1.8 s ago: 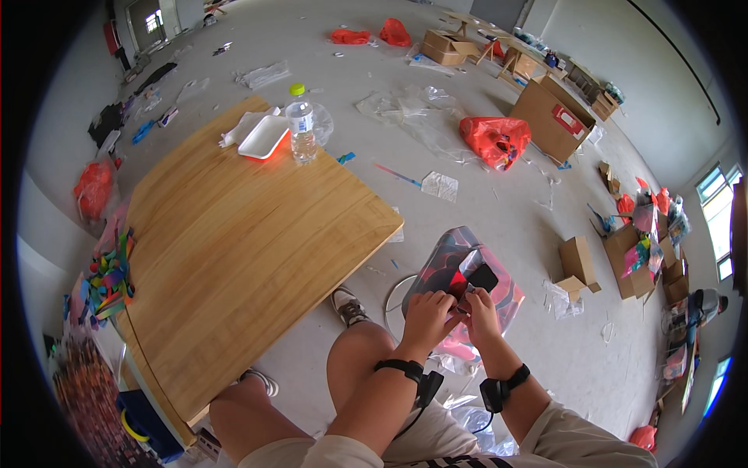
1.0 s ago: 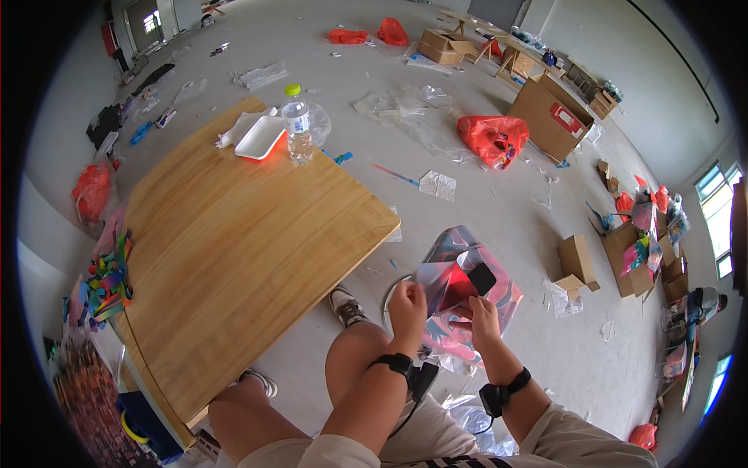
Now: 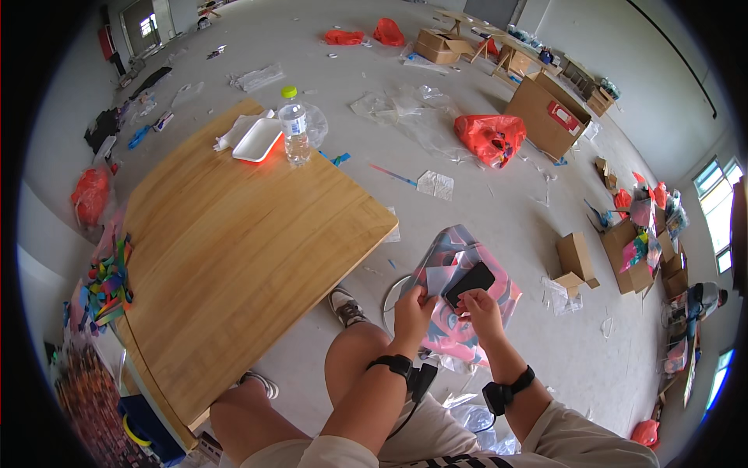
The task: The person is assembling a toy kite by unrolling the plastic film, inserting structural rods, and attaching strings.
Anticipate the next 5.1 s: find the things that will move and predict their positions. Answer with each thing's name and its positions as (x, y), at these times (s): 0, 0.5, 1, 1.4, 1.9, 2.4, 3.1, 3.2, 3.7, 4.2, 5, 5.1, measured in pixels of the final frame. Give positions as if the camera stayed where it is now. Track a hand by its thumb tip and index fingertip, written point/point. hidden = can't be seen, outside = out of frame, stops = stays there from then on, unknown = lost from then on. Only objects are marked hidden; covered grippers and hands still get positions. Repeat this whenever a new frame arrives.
black smartphone: (470, 283) (474, 286) (510, 228) (469, 289) hidden hidden (479, 307) stops
pink cartoon-printed kite film: (463, 307) (457, 303) (463, 297) (457, 300) (462, 301) (472, 301) (537, 424) (503, 446) outside (235, 464) (246, 317) (245, 314)
left hand: (437, 298)/(428, 297) (439, 319)/(439, 315) (458, 330)/(460, 319) (465, 333)/(464, 320) (468, 324)/(457, 318) (461, 302)/(463, 296) outside outside outside/(146, 456) (128, 447)/(113, 418) (187, 310)/(168, 282) (201, 318)/(180, 290)
right hand: (467, 296)/(461, 298) (481, 304)/(471, 279) (516, 237)/(517, 230) (478, 275)/(469, 275) (478, 285)/(472, 287) (537, 322)/(533, 319) (566, 328)/(562, 324) (565, 354)/(554, 336) (403, 413)/(366, 362) (317, 388)/(317, 389) (343, 217)/(345, 220) (344, 213)/(347, 216)

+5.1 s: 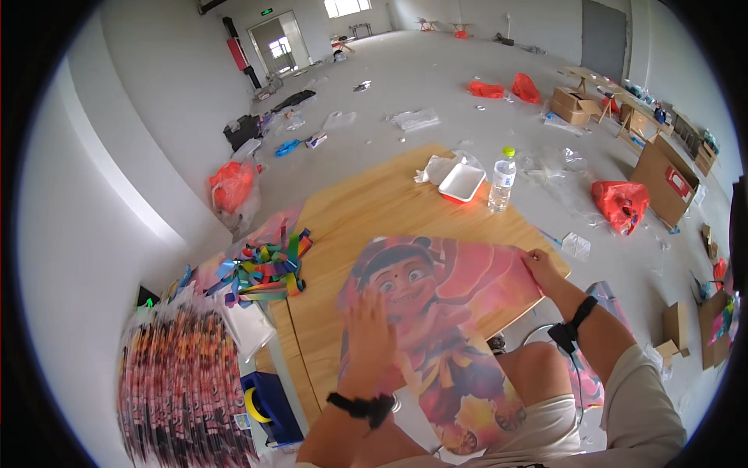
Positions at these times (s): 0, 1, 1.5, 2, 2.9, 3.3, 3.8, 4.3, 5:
pink cartoon-printed kite film: (430, 328) (417, 304) (414, 296) (411, 291) (410, 285) (412, 293) stops
left hand: (389, 323)/(379, 294) (416, 351)/(398, 325) (421, 338)/(404, 312) (416, 326)/(398, 303) (434, 325)/(416, 298) (351, 371)/(348, 362) (315, 430)/(320, 431) (314, 421)/(319, 425) (311, 429)/(319, 432)
right hand: (522, 259)/(522, 261) (469, 340)/(461, 316) (464, 336)/(459, 311) (507, 358)/(501, 355) (517, 359)/(511, 359) (516, 346)/(508, 352) (510, 346)/(503, 350) (510, 352)/(504, 354) (513, 352)/(507, 353)

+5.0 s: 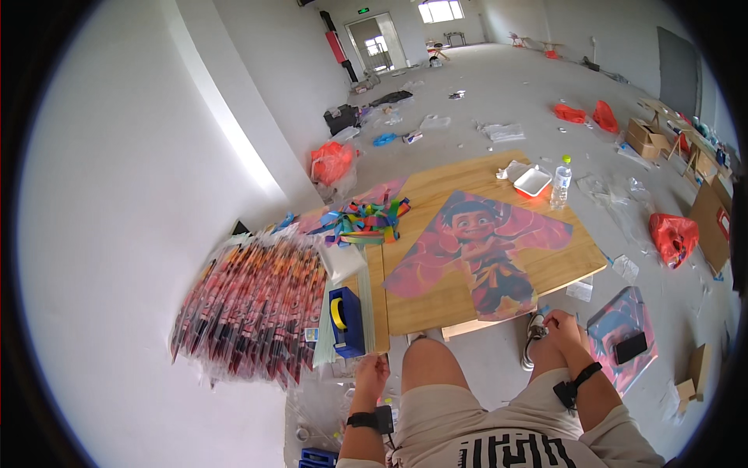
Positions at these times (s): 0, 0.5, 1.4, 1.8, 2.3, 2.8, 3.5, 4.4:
thin white kite rod: hidden hidden (552, 289) (558, 290) (538, 292) (538, 274) (464, 374) (474, 373)
left hand: (370, 353)/(377, 357) (451, 403)/(449, 403) (371, 369)/(370, 367) (369, 365)/(368, 364) (368, 364)/(367, 362) (360, 372)/(359, 373) (368, 370)/(363, 363) (372, 382)/(363, 375)
right hand: (552, 323)/(547, 322) (501, 368)/(492, 361) (522, 358)/(516, 359) (524, 358)/(518, 359) (516, 357)/(509, 358) (540, 341)/(536, 332) (565, 358)/(565, 353) (575, 353)/(572, 348)

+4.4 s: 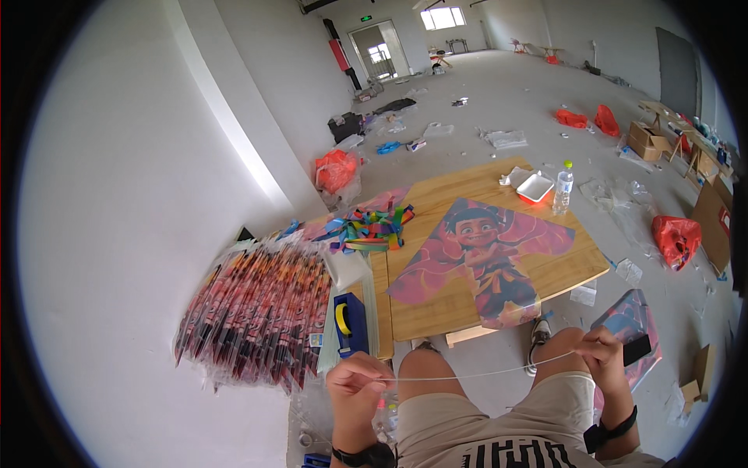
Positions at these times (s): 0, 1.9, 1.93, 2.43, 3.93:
thin white kite rod: (479, 374) (482, 263) (482, 262) stops
left hand: (378, 382)/(370, 375) (463, 240)/(464, 231) (464, 241)/(465, 232) (468, 242)/(469, 232) (471, 245)/(471, 230)
right hand: (579, 354)/(576, 350) (501, 317)/(498, 300) stops

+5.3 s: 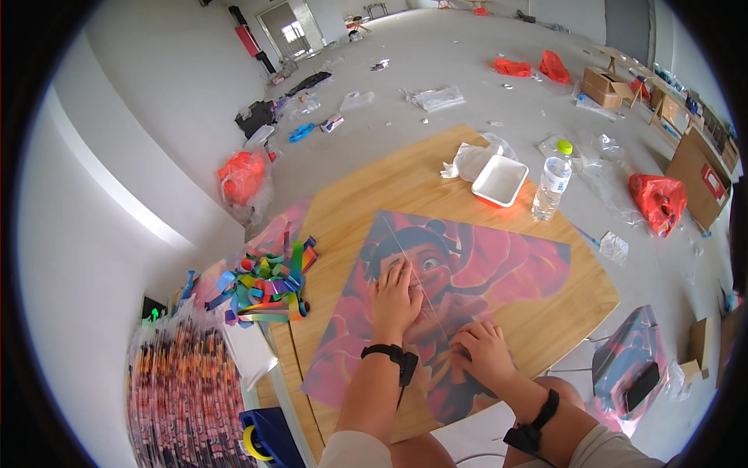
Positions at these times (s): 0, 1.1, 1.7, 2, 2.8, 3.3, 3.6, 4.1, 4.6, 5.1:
left hand: (417, 288)/(408, 264) (418, 289)/(407, 263) (418, 290)/(405, 264) (417, 291)/(405, 264) (337, 287)/(334, 268) outside/(241, 458) outside/(244, 464) (266, 436)/(271, 431) (253, 441)/(281, 442) (257, 446)/(286, 452)

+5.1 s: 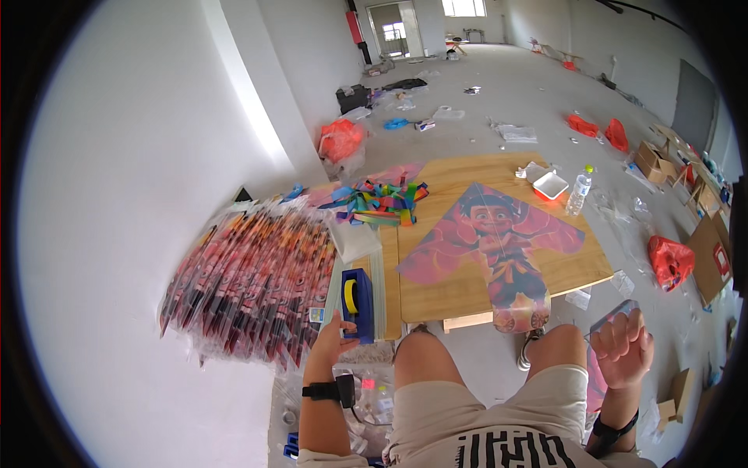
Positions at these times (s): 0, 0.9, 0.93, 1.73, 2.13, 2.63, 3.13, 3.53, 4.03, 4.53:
strip of clear tape: hidden hidden hidden hidden hidden (366, 334) (485, 291) (588, 340) (570, 315) (552, 312)
left hand: (334, 311)/(353, 326) (322, 306)/(344, 320) (319, 309)/(340, 322) outside outside outside (412, 403)/(408, 400) (490, 364)/(480, 364) (530, 310)/(528, 280) (563, 317)/(561, 306)
right hand: (648, 327)/(634, 339) (627, 333)/(614, 343) (625, 334)/(612, 343) (392, 337)/(391, 347) (353, 326)/(356, 333) (367, 328)/(369, 332) (511, 234)/(503, 226) (643, 278)/(639, 267) (604, 316)/(596, 294) (566, 308)/(545, 303)

